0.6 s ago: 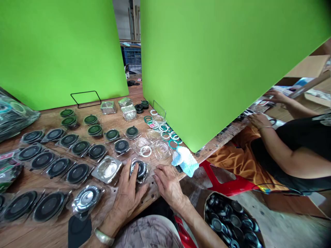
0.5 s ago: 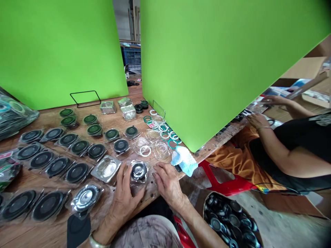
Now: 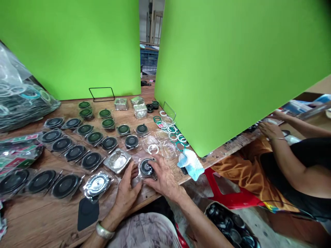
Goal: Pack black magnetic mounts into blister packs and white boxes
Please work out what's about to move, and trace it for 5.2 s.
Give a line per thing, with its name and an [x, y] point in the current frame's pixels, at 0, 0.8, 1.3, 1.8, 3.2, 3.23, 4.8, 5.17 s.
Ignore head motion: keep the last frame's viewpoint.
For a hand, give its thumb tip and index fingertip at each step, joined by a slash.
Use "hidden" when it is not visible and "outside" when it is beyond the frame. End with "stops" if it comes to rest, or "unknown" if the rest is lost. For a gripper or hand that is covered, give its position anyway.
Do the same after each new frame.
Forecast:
black round mount in clear blister: [147, 168] [138, 179] [140, 169] [141, 169] [141, 169] [141, 169] [141, 169] hidden
black round magnetic mount: [149, 108] [149, 108] [149, 108] [149, 108] [154, 130] [151, 139] [157, 165] hidden
clear plastic blister tray: hidden hidden hidden [173, 154] [160, 161] [160, 161] [158, 167] hidden
left hand: [141, 178]/[134, 161] [137, 183]/[139, 168] [135, 181]/[131, 171] [140, 187]/[142, 180] unknown
right hand: [145, 179]/[146, 162] [147, 182]/[148, 164] [146, 171]/[147, 166] [174, 156]/[175, 161] [154, 136]/[151, 122] [155, 142]/[150, 127] [151, 174]/[153, 157] [153, 137]/[152, 142]

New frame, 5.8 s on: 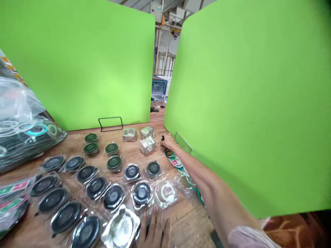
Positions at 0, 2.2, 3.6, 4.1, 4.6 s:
black round magnetic mount: [163, 140] outside [187, 241] [188, 230] [188, 230]
clear plastic blister tray: [166, 192] [173, 202] [188, 247] [189, 234] [189, 234]
left hand: [165, 230]/[168, 219] [180, 187]/[179, 182] outside unknown
right hand: [162, 140]/[163, 136] outside/[213, 234] [181, 215]/[174, 208] [183, 183]/[180, 180] [175, 178]/[173, 176]

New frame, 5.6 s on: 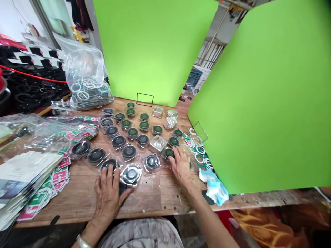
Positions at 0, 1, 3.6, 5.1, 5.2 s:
black round magnetic mount: hidden [177, 163] hidden [166, 165] [166, 165]
clear plastic blister tray: hidden [176, 165] hidden [165, 167] [165, 167]
left hand: [131, 183]/[119, 166] [136, 183]/[124, 163] [119, 183]/[117, 168] unknown
right hand: [170, 155]/[172, 146] [176, 165]/[174, 157] [87, 142]/[90, 141] [133, 199]/[129, 196] [132, 203]/[128, 198]

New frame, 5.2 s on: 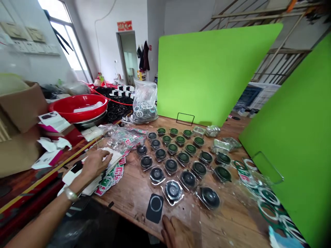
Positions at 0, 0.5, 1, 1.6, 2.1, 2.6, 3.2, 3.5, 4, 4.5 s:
bunch of green and pink cards: hidden hidden [121, 175] [153, 189] [167, 196] [164, 189] [166, 183] [174, 191] [174, 190] hidden
green and pink card: hidden hidden hidden [158, 202] [214, 194] [212, 195] [210, 197] stops
left hand: [111, 153]/[109, 153] [125, 171]/[122, 168] [125, 167]/[123, 166] [158, 191]/[151, 189] [172, 194]/[168, 189] [172, 190]/[164, 185] [170, 184]/[167, 182] [179, 190]/[175, 187] [181, 191]/[174, 187] [162, 192]/[154, 188]
right hand: [166, 226]/[163, 217] [168, 230]/[163, 220] [170, 230]/[164, 222] [157, 199]/[161, 201] [214, 193]/[218, 190] [191, 179]/[191, 185] [204, 165]/[204, 167] [176, 183]/[177, 190] [213, 170]/[212, 168] [192, 154]/[192, 154]

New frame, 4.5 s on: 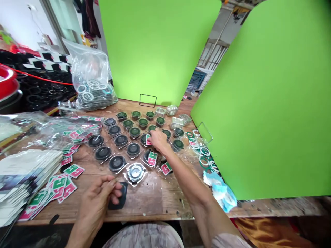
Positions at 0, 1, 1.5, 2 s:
green and pink card: [177, 148] [184, 149] [183, 161] hidden
right hand: [152, 134]/[153, 133] [184, 149]/[186, 153] [183, 137]/[182, 137] [178, 122]/[179, 121]

